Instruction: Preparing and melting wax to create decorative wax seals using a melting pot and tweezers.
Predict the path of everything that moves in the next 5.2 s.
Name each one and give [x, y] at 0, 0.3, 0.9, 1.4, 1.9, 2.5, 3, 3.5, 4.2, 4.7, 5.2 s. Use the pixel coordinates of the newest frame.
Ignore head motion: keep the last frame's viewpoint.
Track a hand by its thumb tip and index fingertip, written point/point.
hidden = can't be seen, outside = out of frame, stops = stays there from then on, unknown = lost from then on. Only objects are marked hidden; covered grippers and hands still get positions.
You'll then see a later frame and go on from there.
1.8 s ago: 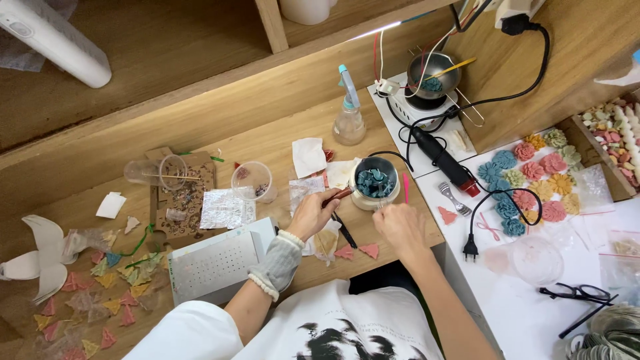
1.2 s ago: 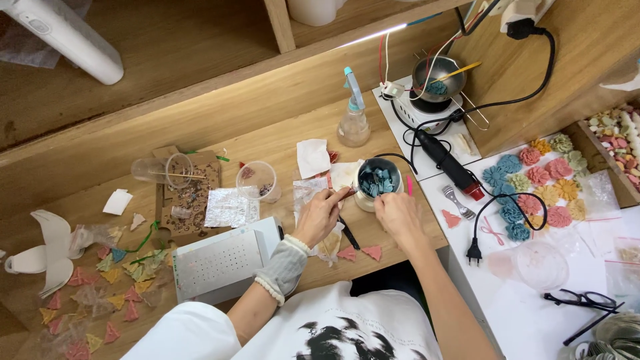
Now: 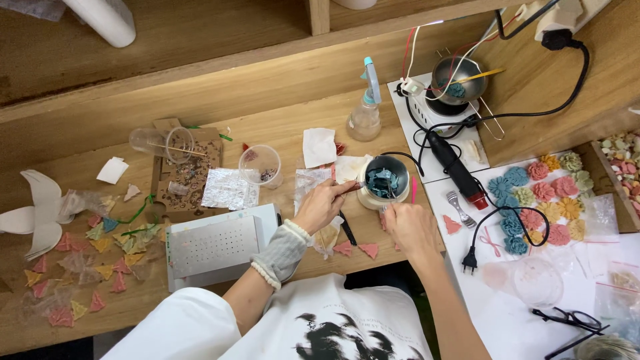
small metal spoon: [389, 192] [387, 191] [394, 192] [396, 181] [400, 193] [398, 186] [396, 194] [395, 191] [389, 187] [396, 189] [400, 182]
right hand: [387, 205]/[390, 224] [389, 202]/[394, 214] [395, 200]/[403, 211] [393, 194]/[400, 207] [411, 190]/[421, 204] [398, 198]/[404, 213] [407, 192]/[414, 207] [393, 201]/[399, 217] [388, 198]/[395, 215] [394, 203]/[403, 217] [396, 195]/[403, 210]

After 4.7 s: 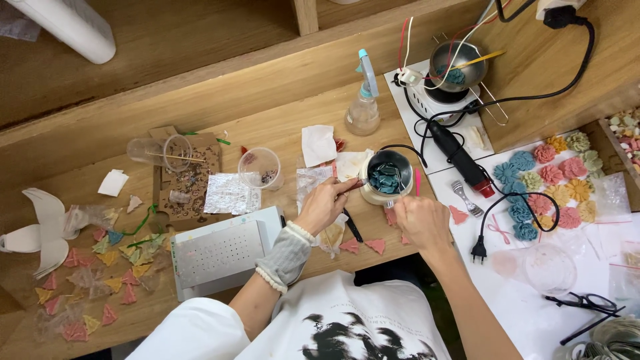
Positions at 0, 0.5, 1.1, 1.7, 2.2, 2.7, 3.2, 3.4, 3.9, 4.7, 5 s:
small metal spoon: [399, 185] [403, 178] [406, 185] [394, 161] [394, 161] [394, 161] [394, 161] [394, 161] [394, 159] [392, 174] [390, 173]
black tweezers: [353, 227] [353, 227] [353, 227] [353, 212] [356, 210] [443, 210] [416, 148] stops
left hand: [346, 196]/[357, 179] [346, 197]/[356, 180] [341, 199]/[339, 183] [302, 223]/[297, 226] [314, 245]/[308, 242] [335, 239]/[330, 234] [440, 211]/[426, 181] [426, 192]/[426, 186] [407, 193]/[409, 188] [380, 193]/[382, 188] [382, 195]/[384, 191]
right hand: [397, 199]/[407, 212] [399, 191]/[407, 205] [411, 188]/[432, 171] [364, 233]/[366, 224] [367, 220]/[372, 216] [448, 217]/[448, 209] [419, 147]/[422, 146] [427, 145]/[426, 143] [423, 145]/[422, 142] [417, 148]/[425, 149] [410, 155]/[418, 156]

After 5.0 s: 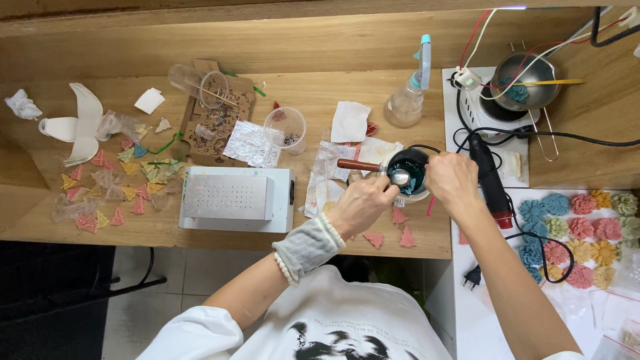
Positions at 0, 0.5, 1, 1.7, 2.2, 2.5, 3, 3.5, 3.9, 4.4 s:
small metal spoon: [399, 178] [402, 176] [404, 165] [415, 175] stops
black tweezers: [435, 162] [437, 166] [439, 169] [441, 190] [426, 187] [420, 175] [411, 176] [430, 185] [419, 194] [408, 190]
small clear silicone mold: hidden hidden hidden hidden hidden hidden [313, 167] [384, 169] [392, 175] [382, 177]
left hand: [382, 197]/[385, 195] [387, 195]/[390, 192] [389, 184]/[392, 181] [369, 232]/[362, 226] [312, 177]/[305, 162] [313, 174]/[311, 165] [316, 186]/[311, 153] [379, 183]/[392, 134] [385, 192]/[412, 143] [376, 192]/[402, 141]
right hand: [428, 167]/[437, 170] [433, 168]/[443, 174] [453, 170]/[454, 172] [449, 192]/[452, 192] [441, 192]/[444, 193] [433, 179]/[436, 178] [420, 183]/[423, 182] [441, 197]/[444, 195] [426, 203]/[429, 202] [418, 201]/[423, 197]

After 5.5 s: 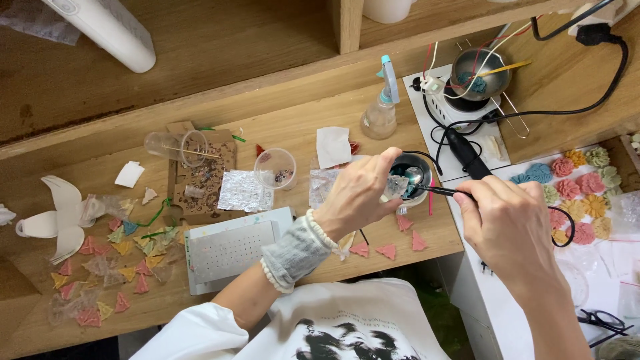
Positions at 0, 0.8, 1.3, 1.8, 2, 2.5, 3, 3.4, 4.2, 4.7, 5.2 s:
black tweezers: [444, 191] [438, 213] [437, 216] [433, 219] [434, 221] [391, 199] [356, 193] [426, 224] [427, 183] [421, 171] hidden
small clear silicone mold: [396, 186] [405, 185] [405, 191] [400, 193] [398, 194] [277, 221] [236, 253] stops
crumpled tissue with yellow wax stain: [345, 246] [345, 246] [345, 246] [345, 246] [345, 246] [345, 246] [345, 246] [327, 227] [342, 220] [344, 227] [341, 226]
left hand: [399, 203]/[397, 151] [416, 198]/[399, 175] [415, 205]/[401, 183] [407, 209]/[396, 188] [405, 208]/[391, 188] [281, 234]/[255, 221] [238, 273]/[206, 262] [350, 228]/[339, 206] [350, 229]/[339, 214] [346, 229]/[332, 213] [347, 230]/[334, 212]
right hand: [458, 196]/[461, 192] [440, 218]/[450, 216] [438, 216]/[444, 213] [432, 220]/[439, 215] [436, 223]/[443, 219] [408, 208]/[402, 204] [364, 210]/[355, 198] [429, 238]/[424, 226] [436, 184]/[437, 183] [425, 173]/[427, 171] [414, 179]/[419, 180]

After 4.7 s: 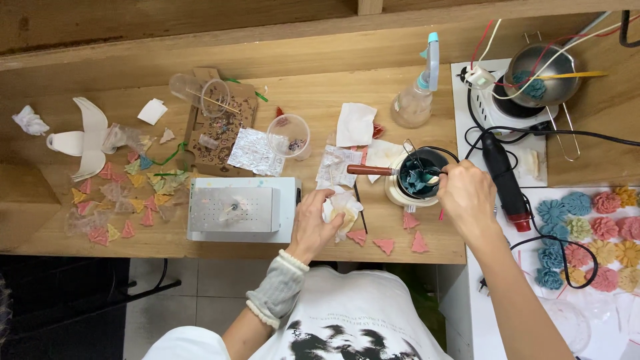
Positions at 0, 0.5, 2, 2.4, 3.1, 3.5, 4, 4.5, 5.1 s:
black tweezers: [438, 173] hidden [462, 194] [468, 198] [464, 207] [450, 205] [399, 196] [368, 141] [366, 143]
left hand: [342, 214]/[332, 194] [342, 215]/[333, 194] [419, 216]/[414, 228] [412, 209]/[415, 215] [408, 206]/[416, 210] [432, 214]/[447, 227] [397, 212]/[404, 216] [348, 159]/[353, 149] [345, 162]/[349, 152]
right hand: [442, 176]/[445, 175] [428, 180]/[435, 182] [472, 198]/[471, 200] [480, 203]/[478, 207] [474, 211]/[477, 209] [458, 213]/[464, 202] [412, 232]/[413, 224] [405, 200]/[415, 205] [406, 197]/[407, 200]

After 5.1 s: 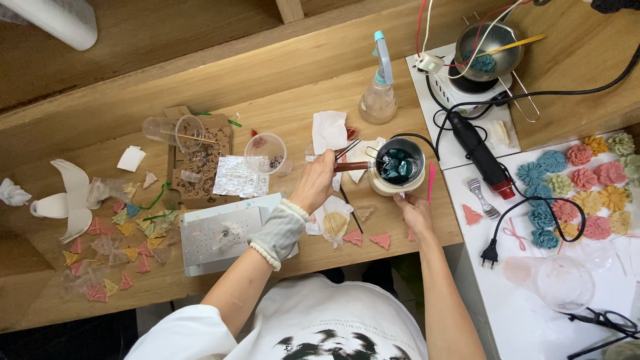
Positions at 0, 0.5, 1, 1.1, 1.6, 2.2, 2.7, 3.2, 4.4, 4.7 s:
small steel melting pot with wooden handle: [399, 163] [400, 163] [398, 156] [402, 155] [404, 158] [401, 159] [400, 159] [399, 158] [342, 146] [381, 151]
black tweezers: [344, 151] [347, 150] [346, 142] [349, 140] [354, 149] [352, 151] [352, 152] [353, 151] [296, 147] [343, 149]
white tissue with pale stains: [363, 156] [360, 159] [362, 200] [391, 201] [390, 202] [406, 196] [401, 194] [413, 200] [382, 156] [366, 175]
left hand: [327, 174]/[329, 163] [330, 170]/[331, 163] [342, 173]/[335, 155] [342, 171]/[335, 155] [345, 173]/[340, 160] [342, 173]/[337, 160] [342, 174]/[339, 159] [342, 172]/[337, 159] [297, 169]/[285, 166] [337, 170]/[327, 165]
right hand: [396, 194]/[399, 197] [349, 197]/[347, 181] [379, 203]/[379, 197] [414, 202]/[415, 196] [393, 200]/[404, 197] [408, 203]/[406, 198] [398, 194]/[399, 198] [418, 206]/[426, 198] [405, 180]/[393, 164] [439, 208]/[430, 195]

